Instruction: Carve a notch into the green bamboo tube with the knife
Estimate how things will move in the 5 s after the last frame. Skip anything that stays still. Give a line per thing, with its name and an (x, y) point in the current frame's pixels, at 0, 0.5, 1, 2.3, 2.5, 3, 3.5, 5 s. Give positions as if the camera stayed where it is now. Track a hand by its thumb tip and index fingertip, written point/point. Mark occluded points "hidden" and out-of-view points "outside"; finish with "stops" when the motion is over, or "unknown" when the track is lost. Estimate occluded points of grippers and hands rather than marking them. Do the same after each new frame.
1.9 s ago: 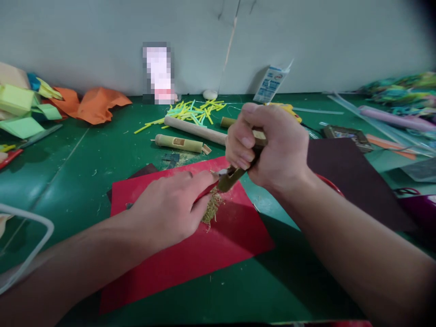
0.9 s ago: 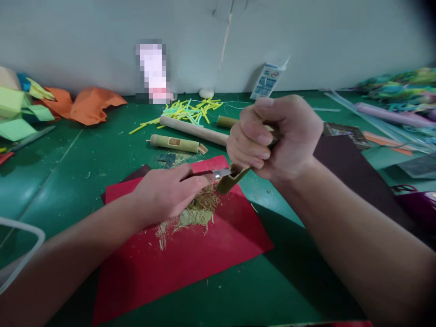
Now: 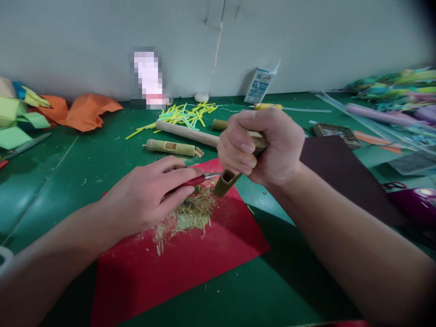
red-handled carving knife: (189, 184) (188, 191) (188, 196) (202, 213) (201, 210) (191, 198) (188, 202) (193, 205)
left hand: (189, 188)/(201, 175) (191, 187)/(204, 179) (188, 201)/(212, 180) (212, 213)/(221, 189) (212, 210)/(219, 185) (203, 198)/(213, 181) (193, 206)/(209, 188) (197, 207)/(212, 188)
right hand: (236, 120)/(257, 148) (234, 130)/(254, 161) (226, 123)/(243, 167) (231, 104)/(239, 165) (244, 97)/(242, 153) (246, 103)/(246, 150) (228, 108)/(241, 162) (226, 99)/(236, 162)

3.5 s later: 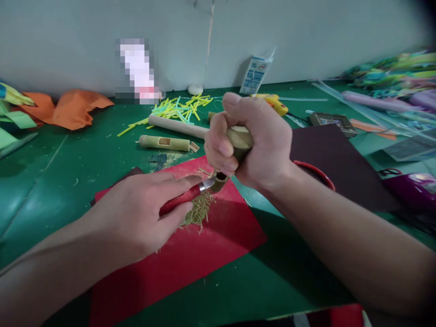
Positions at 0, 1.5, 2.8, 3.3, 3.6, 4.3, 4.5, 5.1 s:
red-handled carving knife: (183, 198) (189, 201) (194, 203) (186, 201) (190, 201) (187, 200) (186, 202) (195, 202)
left hand: (188, 202)/(204, 183) (192, 203)/(207, 183) (198, 205)/(211, 182) (191, 204)/(202, 192) (195, 203)/(201, 196) (185, 203)/(201, 189) (192, 205)/(203, 196) (200, 207)/(210, 188)
right hand: (218, 93)/(234, 154) (215, 84)/(229, 154) (223, 78)/(231, 156) (229, 74)/(229, 155) (231, 59)/(226, 153) (235, 62)/(224, 153) (237, 58)/(221, 151) (242, 63)/(225, 154)

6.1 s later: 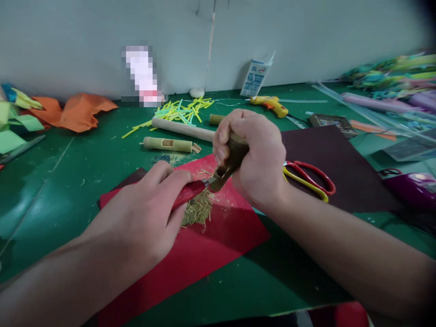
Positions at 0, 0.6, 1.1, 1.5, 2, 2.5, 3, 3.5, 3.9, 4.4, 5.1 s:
green bamboo tube: (230, 161) (230, 159) (233, 160) (230, 161) (230, 160) (230, 160) (227, 160) (224, 161) (227, 160) (225, 159) (221, 161)
red-handled carving knife: (187, 193) (190, 189) (183, 193) (190, 194) (178, 191) (175, 189) (196, 190) (185, 194) (177, 197) (192, 191) (197, 196)
left hand: (182, 200)/(193, 185) (179, 196)/(191, 173) (180, 198)/(199, 179) (179, 205)/(191, 186) (183, 191)/(194, 186) (179, 192)/(189, 176) (185, 208)/(187, 196) unknown
right hand: (228, 121)/(233, 149) (232, 127)/(231, 137) (243, 94)/(225, 148) (233, 80)/(220, 155) (233, 86)/(225, 156) (235, 87)/(224, 155) (217, 106)/(223, 157) (216, 94)/(217, 157) (219, 108)/(222, 152) (224, 127)/(216, 126) (215, 127)/(210, 133)

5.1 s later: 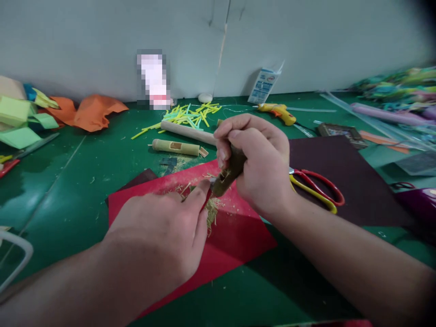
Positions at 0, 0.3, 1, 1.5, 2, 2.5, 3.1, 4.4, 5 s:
red-handled carving knife: (204, 200) (195, 195) (199, 194) (203, 200) (197, 202) (202, 200) (202, 204) (199, 195) (198, 199)
left hand: (199, 209)/(205, 186) (191, 213)/(204, 179) (202, 205)/(212, 175) (198, 207)/(207, 180) (194, 207)/(204, 195) (201, 205)/(214, 178) (201, 211)/(213, 185) (202, 199)/(213, 173) (200, 201)/(211, 182)
right hand: (227, 134)/(223, 140) (231, 124)/(231, 147) (229, 110)/(237, 150) (230, 118)/(235, 153) (232, 118)/(239, 155) (226, 126)/(245, 152) (233, 121)/(245, 156) (228, 128)/(244, 152) (231, 124)/(244, 155)

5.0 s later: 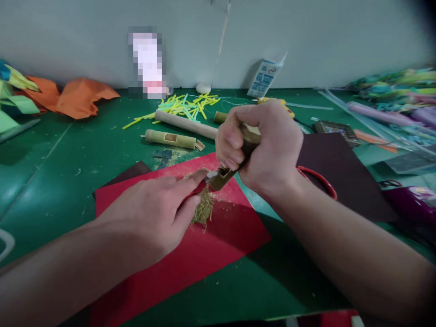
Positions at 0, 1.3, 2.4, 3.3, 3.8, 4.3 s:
red-handled carving knife: (193, 193) (192, 189) (194, 186) (200, 188) (192, 181) (184, 182)
left hand: (195, 195)/(207, 175) (194, 192)/(202, 178) (199, 188)/(212, 164) (199, 192)/(206, 166) (201, 185)/(211, 163) (191, 185)/(205, 167)
right hand: (233, 109)/(246, 145) (230, 112)/(246, 144) (233, 107)/(247, 135) (229, 109)/(245, 136) (236, 105)/(253, 130) (234, 107)/(248, 144)

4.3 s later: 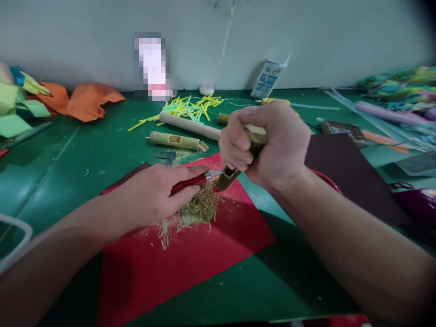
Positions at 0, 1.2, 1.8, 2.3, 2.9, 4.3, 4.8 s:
red-handled carving knife: (189, 183) (200, 189) (199, 188) (193, 186) (184, 169) (177, 186) (179, 197)
left hand: (196, 186)/(210, 168) (202, 192)/(214, 166) (203, 191)/(214, 167) (195, 191)/(215, 169) (194, 173)/(196, 158) (207, 177)/(222, 183) (212, 191)/(229, 187)
right hand: (239, 111)/(252, 146) (241, 114)/(255, 143) (233, 113)/(252, 142) (237, 118)/(261, 148) (257, 87)/(243, 139) (242, 103)/(236, 139) (240, 103)/(241, 141)

